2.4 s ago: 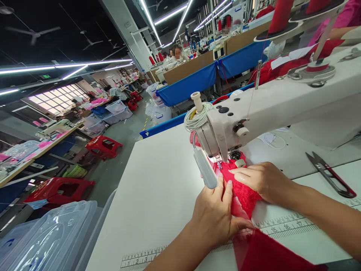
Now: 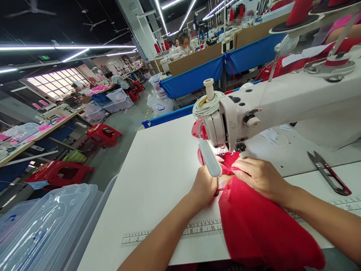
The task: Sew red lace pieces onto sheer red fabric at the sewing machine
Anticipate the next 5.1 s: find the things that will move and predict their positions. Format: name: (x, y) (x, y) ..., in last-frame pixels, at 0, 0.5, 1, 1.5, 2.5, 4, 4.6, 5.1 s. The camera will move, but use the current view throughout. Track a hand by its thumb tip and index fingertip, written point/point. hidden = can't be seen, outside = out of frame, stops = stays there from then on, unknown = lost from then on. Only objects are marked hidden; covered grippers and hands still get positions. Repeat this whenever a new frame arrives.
red lace and sheer fabric piece: (226, 163) (226, 165) (229, 167) (231, 170) (230, 168) (227, 164) (222, 159) (224, 159)
left hand: (215, 170)/(224, 173) (222, 173)/(222, 183) (223, 179)/(225, 181) (235, 190)/(232, 187) (252, 209)/(232, 177) (224, 176)/(221, 180) (223, 169)/(227, 168) (227, 169)/(227, 171)
right hand: (236, 169)/(235, 174) (236, 170)/(231, 168) (248, 168)/(236, 167) (250, 166)/(246, 178) (252, 164)/(251, 177) (244, 164)/(236, 163) (233, 167)/(230, 169) (240, 163)/(234, 160)

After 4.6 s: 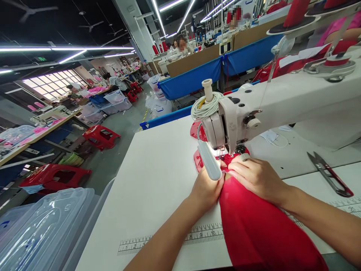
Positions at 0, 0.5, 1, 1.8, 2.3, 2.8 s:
right hand: (233, 169)/(230, 170) (241, 165)/(233, 161) (247, 167)/(245, 178) (247, 168)/(244, 179) (243, 165)/(234, 170) (242, 164)/(231, 166)

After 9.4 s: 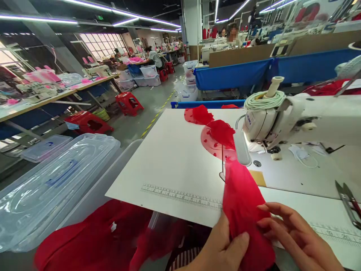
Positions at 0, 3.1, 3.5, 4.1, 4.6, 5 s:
red lace and sheer fabric piece: (245, 213) hidden (253, 209) (250, 214) (247, 211) (249, 208)

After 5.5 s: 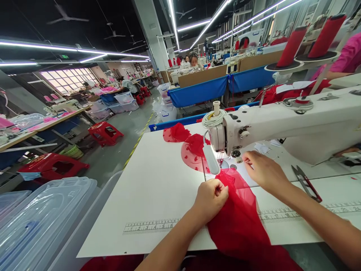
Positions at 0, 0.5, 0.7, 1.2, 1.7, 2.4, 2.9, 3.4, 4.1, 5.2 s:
red lace and sheer fabric piece: (237, 212) (235, 213) (232, 207) (242, 208) (242, 206) (243, 207) (243, 206) (244, 203) (245, 201) (243, 199)
left hand: (226, 189)/(220, 197) (214, 176)/(204, 180) (206, 167)/(207, 169) (217, 181)/(216, 184) (216, 180)/(219, 175) (218, 180)/(218, 175) (218, 180)/(218, 174) (223, 185)/(219, 188) (238, 205)/(225, 179) (232, 195)/(223, 172)
right hand: (244, 166)/(243, 167) (231, 181)/(221, 179) (233, 181)/(222, 179) (237, 178)/(224, 178) (238, 176)/(223, 173) (238, 174)/(225, 173) (240, 173)/(228, 175) (235, 176)/(226, 170) (245, 177)/(230, 179) (247, 175)/(227, 172)

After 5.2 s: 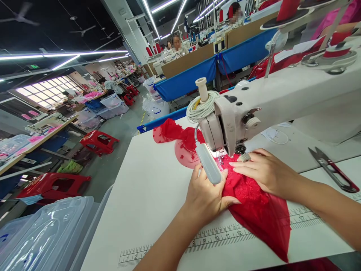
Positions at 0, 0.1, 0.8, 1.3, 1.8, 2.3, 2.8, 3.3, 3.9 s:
red lace and sheer fabric piece: (257, 203) (257, 202) (257, 203) (258, 202) (252, 196) (249, 195) (249, 197) (247, 197) (246, 193)
left hand: (242, 202)/(226, 171) (241, 201)/(226, 171) (246, 210)/(230, 177) (248, 215)/(229, 176) (243, 208)/(226, 172) (244, 213)/(229, 175) (245, 206)/(229, 174) (242, 207)/(226, 177) (242, 206)/(228, 173)
right hand: (256, 171)/(231, 170) (257, 170)/(230, 169) (257, 173)/(238, 182) (258, 174)/(237, 181) (257, 168)/(236, 175) (255, 171)/(229, 171) (253, 171)/(234, 178) (250, 174)/(234, 181) (254, 170)/(237, 179)

